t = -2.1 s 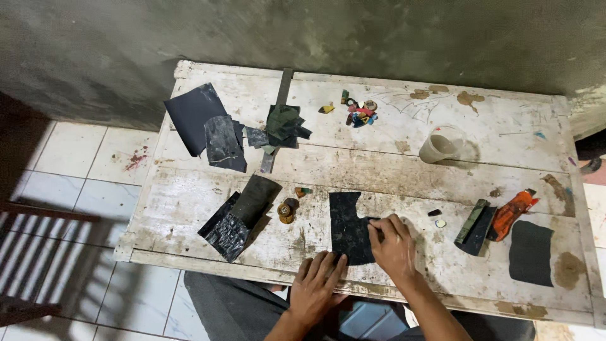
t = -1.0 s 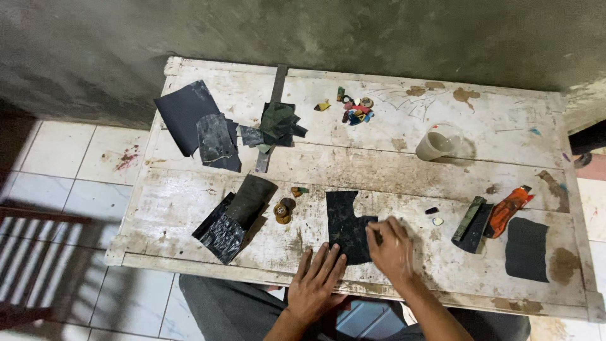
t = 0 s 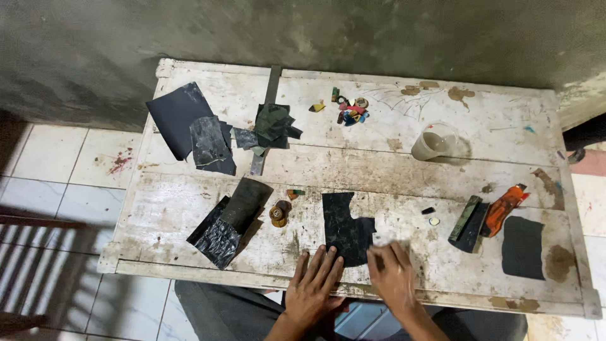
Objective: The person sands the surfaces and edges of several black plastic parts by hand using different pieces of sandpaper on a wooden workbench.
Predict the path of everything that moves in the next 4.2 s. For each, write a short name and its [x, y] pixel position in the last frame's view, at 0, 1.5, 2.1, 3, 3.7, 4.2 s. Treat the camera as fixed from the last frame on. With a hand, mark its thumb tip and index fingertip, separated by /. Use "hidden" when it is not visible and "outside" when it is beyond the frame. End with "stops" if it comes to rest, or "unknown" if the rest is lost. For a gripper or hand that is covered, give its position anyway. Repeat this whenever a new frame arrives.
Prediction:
small black plastic part: [379, 261] [364, 263] [362, 263] [358, 252] [354, 238] [361, 256]
right hand: [368, 252]/[372, 252] [353, 254]/[356, 254] [352, 254]/[356, 256] [350, 242]/[352, 246] [348, 228]/[351, 236] [354, 246]/[356, 248]

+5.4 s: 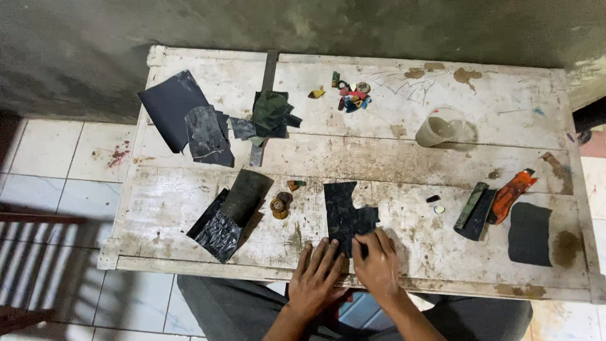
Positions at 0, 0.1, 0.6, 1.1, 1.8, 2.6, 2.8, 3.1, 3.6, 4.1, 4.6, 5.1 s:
small black plastic part: [364, 249] [358, 232] [363, 250] [368, 264] [363, 251] [355, 229] [364, 256] [361, 241] [367, 258] [371, 266] [365, 250] [360, 232]
right hand: [355, 239]/[357, 241] [350, 220]/[353, 225] [355, 239]/[357, 243] [360, 255]/[363, 256] [354, 239]/[358, 244] [350, 219]/[351, 224] [356, 246]/[359, 250] [354, 232]/[355, 235] [359, 249]/[361, 251] [360, 256]/[363, 255] [357, 240]/[359, 242] [353, 223]/[354, 226]

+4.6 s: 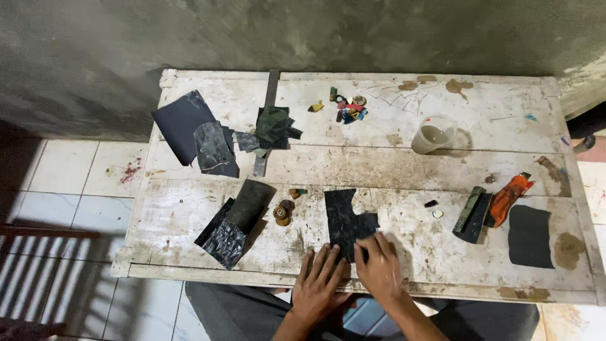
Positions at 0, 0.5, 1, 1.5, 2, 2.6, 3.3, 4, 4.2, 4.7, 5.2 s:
small black plastic part: [365, 254] [359, 236] [357, 235] [362, 248] [366, 259] [371, 262] [378, 253] [386, 250] [381, 249] [381, 257] [377, 231]
right hand: [357, 245]/[359, 246] [352, 228]/[353, 231] [351, 227]/[352, 229] [353, 240]/[356, 240] [358, 248]/[360, 252] [360, 257]/[360, 254] [393, 262]/[378, 244] [393, 254]/[381, 248] [383, 256]/[381, 246] [371, 251]/[373, 246] [368, 223]/[367, 225]

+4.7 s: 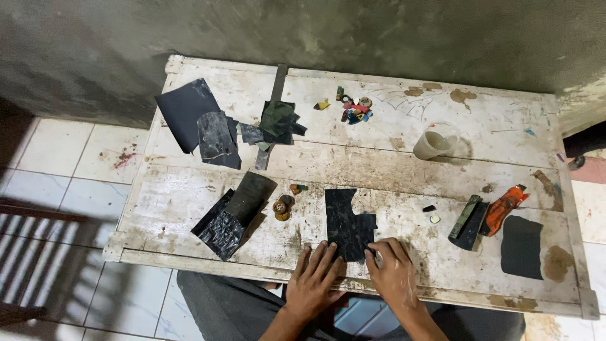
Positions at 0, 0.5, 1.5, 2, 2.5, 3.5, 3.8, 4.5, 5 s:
small black plastic part: [377, 258] [375, 232] [377, 254] [378, 261] [377, 262] [361, 246] [364, 247] [367, 258] [363, 249]
left hand: [350, 289]/[341, 257] [349, 290]/[341, 257] [350, 288]/[342, 257] [351, 289]/[342, 257] [350, 288]/[342, 257] [349, 288]/[342, 259] [342, 276]/[337, 250] [331, 232]/[331, 228] [352, 291]/[340, 254]
right hand: [368, 251]/[369, 247] [366, 224]/[365, 225] [368, 244]/[371, 248] [368, 252]/[371, 256] [367, 253]/[368, 252] [354, 236]/[355, 240] [353, 239]/[355, 238] [358, 251]/[360, 248] [355, 239]/[357, 245]

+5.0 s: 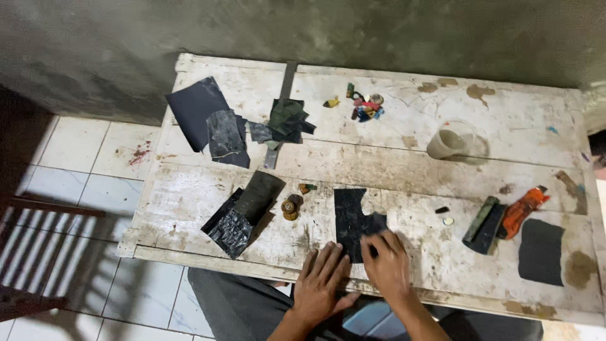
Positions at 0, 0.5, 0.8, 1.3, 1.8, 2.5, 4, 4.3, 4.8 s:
small black plastic part: [372, 250] [367, 236] [377, 271] [376, 267] [372, 249] [377, 270] [368, 240] [373, 263] [369, 244]
left hand: [360, 293]/[348, 255] [354, 285]/[350, 259] [354, 284]/[350, 259] [354, 286]/[349, 258] [355, 285]/[350, 257] [351, 284]/[350, 259] [356, 285]/[351, 256] stops
right hand: [364, 239]/[366, 245] [359, 225]/[361, 231] [367, 260]/[371, 269] [367, 255]/[370, 263] [364, 238]/[366, 244] [367, 256]/[371, 262] [360, 229]/[362, 235] [364, 251]/[368, 256] [361, 234]/[363, 239]

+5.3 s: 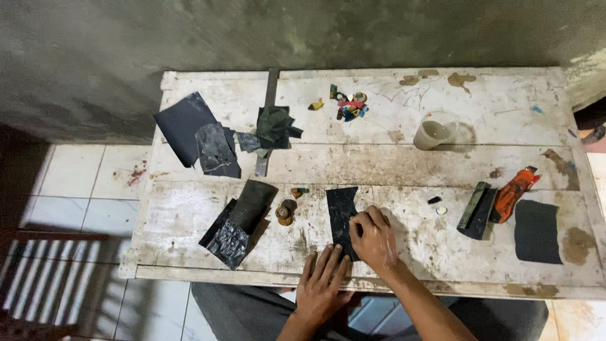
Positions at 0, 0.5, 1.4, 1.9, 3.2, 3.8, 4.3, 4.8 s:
small black plastic part: [359, 229] [381, 236] [444, 122] hidden [395, 222] [377, 228] [382, 236] [382, 233]
left hand: [354, 284]/[348, 257] [355, 285]/[348, 256] [359, 289]/[350, 255] [360, 287]/[350, 255] [363, 287]/[348, 258] [363, 235]/[354, 194] [358, 244]/[340, 201] [360, 244]/[342, 200]
right hand: [354, 220]/[356, 226] [386, 239]/[377, 224] [441, 123]/[445, 114] [432, 134]/[424, 133] [400, 225]/[394, 213] [370, 229]/[369, 217] [375, 236]/[374, 227] [375, 236]/[375, 227]

